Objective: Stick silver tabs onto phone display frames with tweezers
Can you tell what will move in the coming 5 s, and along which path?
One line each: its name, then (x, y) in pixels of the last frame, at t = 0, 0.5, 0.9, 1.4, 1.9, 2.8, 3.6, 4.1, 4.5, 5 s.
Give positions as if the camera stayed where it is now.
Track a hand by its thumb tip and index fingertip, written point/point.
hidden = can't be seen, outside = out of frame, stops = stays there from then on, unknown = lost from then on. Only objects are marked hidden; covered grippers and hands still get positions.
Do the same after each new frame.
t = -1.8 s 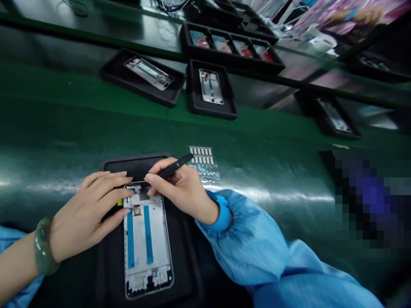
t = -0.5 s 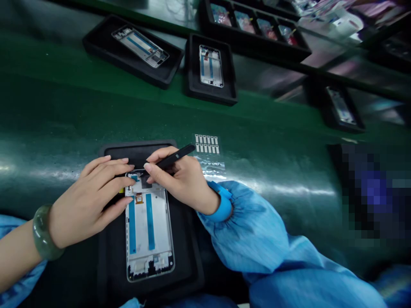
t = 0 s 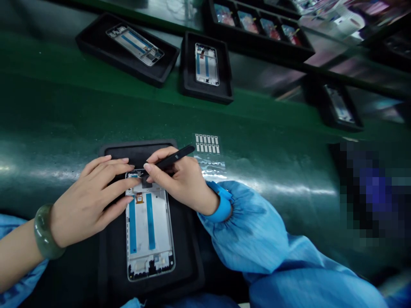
black tweezers: (170, 160) (185, 151) (180, 158) (169, 169) (169, 168) (169, 168) (158, 172) (170, 163) (169, 163) (167, 166)
right hand: (147, 166)/(148, 163) (156, 156)/(161, 155) (153, 164)/(154, 155) (148, 174)/(146, 169) (148, 172)/(146, 167) (149, 171)/(148, 168) (144, 170)/(138, 170) (149, 167)/(148, 163) (147, 166)/(146, 162) (146, 168)/(145, 165)

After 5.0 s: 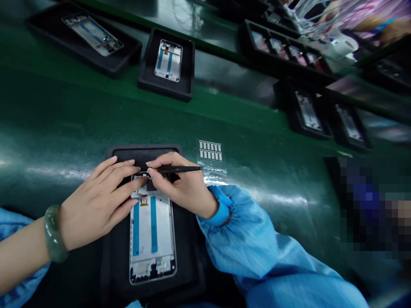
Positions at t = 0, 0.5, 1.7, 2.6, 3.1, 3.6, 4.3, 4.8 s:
black tweezers: (172, 169) (174, 169) (172, 170) (177, 169) (204, 140) (203, 131) (261, 120) (265, 150)
black tray with phone display frame: (152, 227) (152, 227) (152, 227) (152, 227) (152, 227) (158, 196) (228, 69) (228, 69)
black tray with phone display frame: (168, 62) (168, 62) (168, 62) (168, 62) (168, 62) (168, 62) (129, 52) (135, 123)
left hand: (133, 198)/(146, 182) (131, 199)/(147, 180) (131, 199)/(147, 180) (132, 198)/(147, 181) (132, 196)/(147, 181) (110, 145)/(115, 125) (120, 79)/(119, 80) (138, 175)/(141, 167)
right hand: (151, 171)/(150, 168) (152, 169)/(151, 167) (151, 170)/(151, 166) (157, 169)/(156, 167) (187, 138)/(178, 140) (193, 130)/(192, 128) (264, 109)/(245, 112) (254, 141)/(240, 145)

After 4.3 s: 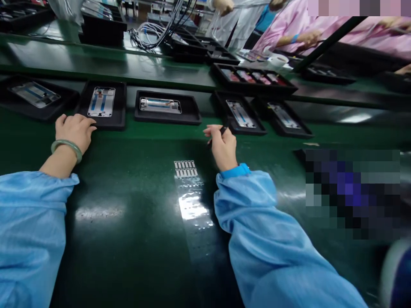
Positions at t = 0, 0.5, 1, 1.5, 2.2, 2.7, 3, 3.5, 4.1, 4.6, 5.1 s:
black tweezers: (218, 135) (225, 160) (207, 183) (207, 183) (206, 185) (222, 178) (225, 178) (225, 181) (229, 184) (228, 188) (226, 195)
black tray with phone display frame: (101, 104) (112, 158) (143, 225) (157, 229) stops
clear film sheet of silver tabs: (187, 176) (187, 176) (191, 175) (192, 177) (194, 180) (201, 191) (204, 190) (201, 191) (202, 192) (203, 195) (206, 198)
left hand: (96, 124)/(96, 124) (118, 207)/(121, 198) (167, 260)/(172, 250) (190, 189)/(184, 170) (188, 186)/(190, 181) (193, 185)/(192, 188) (196, 184)/(193, 185) (197, 185)/(194, 186) (202, 188)/(196, 186) (203, 192)/(198, 191) (209, 190)/(199, 196)
right hand: (215, 127)/(205, 131) (213, 154)/(206, 159) (201, 185)/(196, 170) (200, 187)/(197, 170) (200, 185)/(196, 177) (205, 181)/(205, 185) (206, 181)/(205, 182) (206, 185)/(202, 185) (210, 184)/(207, 191) (211, 190)/(207, 192) (214, 195)/(208, 195)

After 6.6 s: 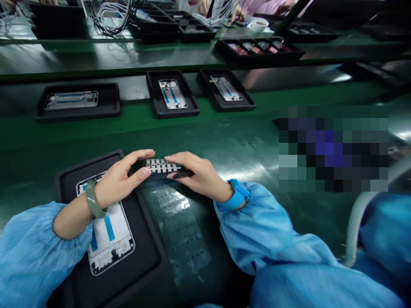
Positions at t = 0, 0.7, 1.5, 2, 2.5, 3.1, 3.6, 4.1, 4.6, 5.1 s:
black tweezers: (180, 175) (191, 144) (183, 144) (165, 147) (136, 151) (119, 167) (115, 169) (116, 171) (118, 170) (114, 174)
black tray with phone display frame: (107, 226) (107, 226) (107, 226) (107, 226) (121, 211) (125, 233) stops
clear film sheet of silver tabs: (162, 171) (163, 166) (163, 165) (150, 161) (156, 161) (163, 161) stops
left hand: (151, 169)/(155, 152) (161, 170)/(161, 152) (161, 169)/(162, 152) (141, 166)/(140, 170) (108, 191)/(98, 162) (108, 221)/(102, 204) (106, 220)/(102, 205) (106, 221)/(105, 204) (108, 220)/(108, 201) (110, 219)/(107, 197)
right hand: (172, 177)/(166, 161) (179, 141)/(181, 144) (173, 142)/(176, 142) (152, 141)/(154, 144) (117, 150)/(122, 152) (98, 174)/(108, 173) (96, 178)/(104, 179) (97, 182)/(104, 180) (97, 180)/(103, 178) (95, 185)/(100, 183)

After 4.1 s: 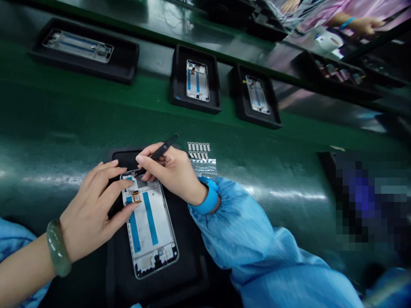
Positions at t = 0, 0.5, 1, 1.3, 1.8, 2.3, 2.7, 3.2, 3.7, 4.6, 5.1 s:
black tweezers: (158, 153) (164, 153) (158, 157) (156, 159) (153, 162) (154, 163) (152, 163) (154, 163) (151, 162) (154, 158) (154, 161)
right hand: (137, 159)/(139, 159) (139, 158)/(142, 157) (135, 163)/(138, 162) (134, 164)/(136, 164) (133, 166)/(133, 166) (134, 166)/(134, 166) (131, 166)/(133, 165) (133, 167)/(134, 166) (128, 168)/(130, 165) (129, 163)/(133, 162) (129, 167)/(134, 165)

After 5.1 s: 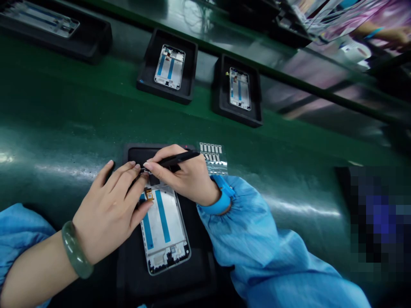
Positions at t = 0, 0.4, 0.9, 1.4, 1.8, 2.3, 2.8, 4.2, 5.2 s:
black tweezers: (172, 160) (173, 162) (174, 163) (173, 163) (174, 168) (179, 166) (174, 162) (173, 162) (178, 164)
right hand: (147, 164)/(151, 162) (146, 166)/(151, 164) (147, 167)/(152, 165) (146, 168)/(150, 166) (147, 173)/(150, 169) (149, 172)/(152, 166) (147, 168)/(150, 165) (151, 162)/(154, 164) (151, 171)/(155, 165)

